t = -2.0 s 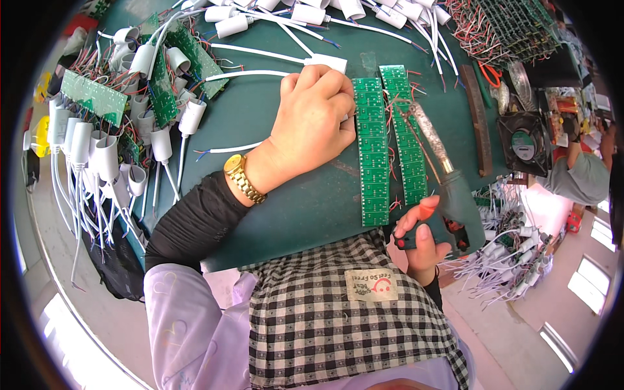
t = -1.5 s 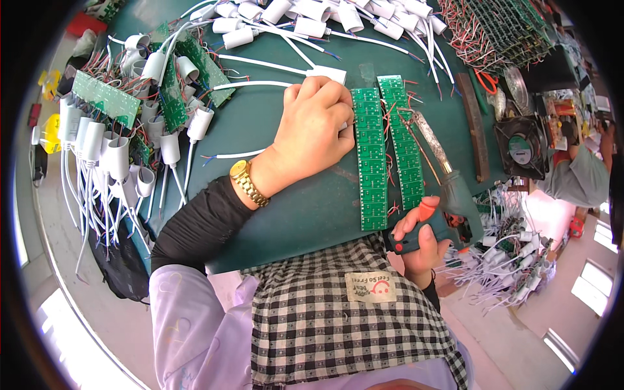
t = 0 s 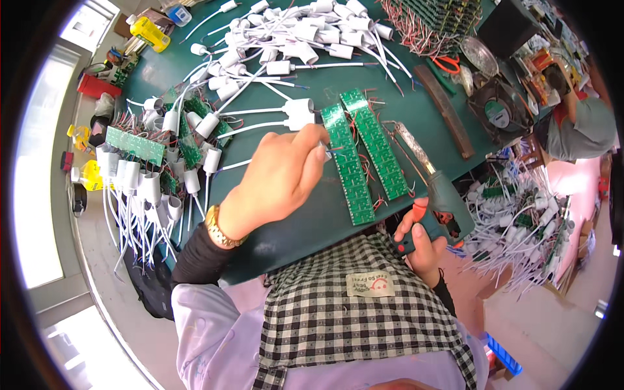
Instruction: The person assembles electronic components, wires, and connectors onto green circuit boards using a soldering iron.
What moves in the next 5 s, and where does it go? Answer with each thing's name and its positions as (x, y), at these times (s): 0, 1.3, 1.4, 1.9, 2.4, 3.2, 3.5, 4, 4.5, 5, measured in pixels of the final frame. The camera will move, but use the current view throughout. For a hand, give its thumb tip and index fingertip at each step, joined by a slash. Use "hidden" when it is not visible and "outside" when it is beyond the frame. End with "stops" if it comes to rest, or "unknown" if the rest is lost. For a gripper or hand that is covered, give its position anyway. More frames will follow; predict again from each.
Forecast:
green soldering gun with orange trigger: (440, 188) (420, 189) (419, 189) (422, 187) (411, 193) (410, 193) (402, 200) (400, 202) (418, 193) (407, 194)
white lamp socket with cable: (316, 150) (303, 133) (301, 135) (311, 145) (307, 143) (305, 145) (303, 146) (302, 146) stops
left hand: (329, 162)/(329, 139) (322, 157)/(323, 152) (321, 156)/(318, 155) (321, 154)/(323, 149) (322, 151)/(322, 148) (324, 152)/(322, 150) (324, 151)/(323, 147) stops
right hand: (416, 224)/(418, 199) (397, 228)/(399, 198) (398, 228)/(399, 199) (401, 225)/(404, 197) (389, 232)/(389, 203) (389, 234)/(388, 206) (384, 235)/(381, 213) (384, 235)/(384, 225) (394, 232)/(396, 203) (388, 233)/(387, 214)

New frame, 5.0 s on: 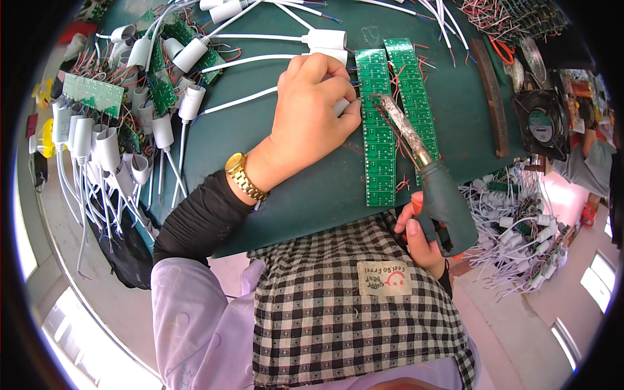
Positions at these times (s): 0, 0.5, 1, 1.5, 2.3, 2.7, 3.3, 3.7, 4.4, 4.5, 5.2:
green soldering gun with orange trigger: (438, 182) (433, 182) (452, 188) (458, 161) (452, 161) (449, 160) (453, 165) (457, 172) (465, 180) (463, 176) (459, 181)
white lamp socket with cable: (336, 106) (339, 105) (333, 104) (330, 90) (368, 93) (368, 93) (368, 93) (368, 93) (364, 80) (366, 76) (374, 66)
white lamp socket with cable: outside outside outside outside outside outside (343, 136) (324, 111) (324, 116) (323, 115) (327, 109)
left hand: (348, 103)/(349, 97) (349, 105)/(350, 98) (348, 101)/(350, 96) (351, 105)/(351, 101) (308, 70)/(332, 61) outside (356, 143)/(378, 126) (340, 125)/(355, 116) (336, 103)/(345, 102) (335, 103)/(344, 100) (341, 103)/(344, 100)
right hand: (406, 222)/(410, 200) (402, 221)/(402, 215) (414, 226)/(421, 195) (431, 208)/(424, 166) (430, 194)/(421, 159) (432, 188)/(419, 157) (432, 199)/(422, 161) (426, 205)/(426, 163) (427, 214)/(434, 175) (426, 212)/(431, 174) (422, 218)/(429, 180)

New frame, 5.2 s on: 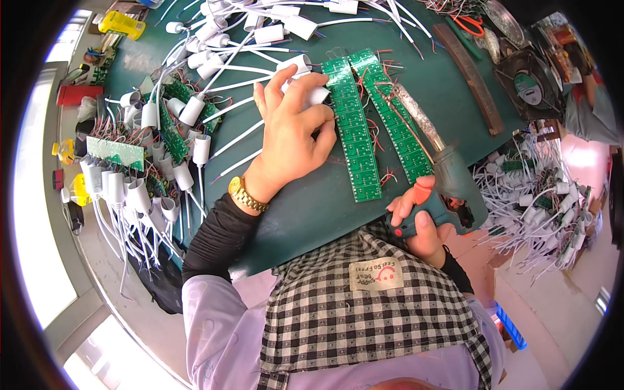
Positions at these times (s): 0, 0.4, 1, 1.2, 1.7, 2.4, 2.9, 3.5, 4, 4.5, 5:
green soldering gun with orange trigger: (449, 171) (427, 189) (412, 182) (411, 182) (435, 179) (440, 180) (425, 183) (420, 184) (422, 179) stops
right hand: (419, 214)/(420, 176) (402, 231)/(401, 196) (391, 224)/(389, 216) (393, 224)/(391, 212) (409, 224)/(411, 187) (415, 225)/(415, 189) (402, 227)/(403, 196) (397, 228)/(396, 209) (400, 227)/(400, 189) stops

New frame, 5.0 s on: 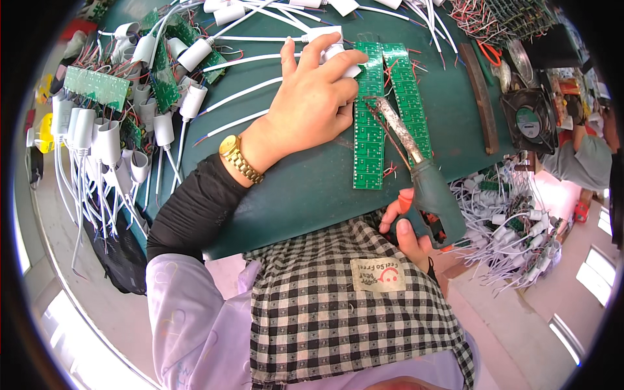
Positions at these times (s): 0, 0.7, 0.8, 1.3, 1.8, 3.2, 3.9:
green soldering gun with orange trigger: (428, 180) (428, 182) (436, 181) (447, 145) (459, 166) (455, 171) (465, 193)
left hand: (344, 101)/(340, 99) (342, 98)/(337, 102) (342, 98)/(336, 102) (340, 102)/(337, 104) (338, 109)/(360, 95) (335, 155)/(346, 138) (349, 125)/(359, 118)
right hand: (398, 222)/(403, 189) (398, 224)/(406, 187) (403, 223)/(411, 188) (424, 184)/(412, 140) (432, 205)/(424, 159) (424, 209)/(421, 161) (419, 229)/(433, 179)

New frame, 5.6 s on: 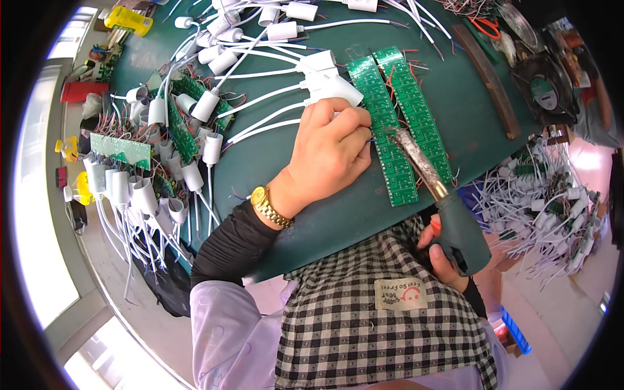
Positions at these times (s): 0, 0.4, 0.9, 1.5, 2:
green soldering gun with orange trigger: (453, 214) (464, 208) (464, 210) (440, 210) (459, 215)
right hand: (426, 251)/(429, 221) (437, 248)/(440, 210) (436, 251)/(439, 210) (423, 250)/(422, 232) (434, 251)/(436, 217)

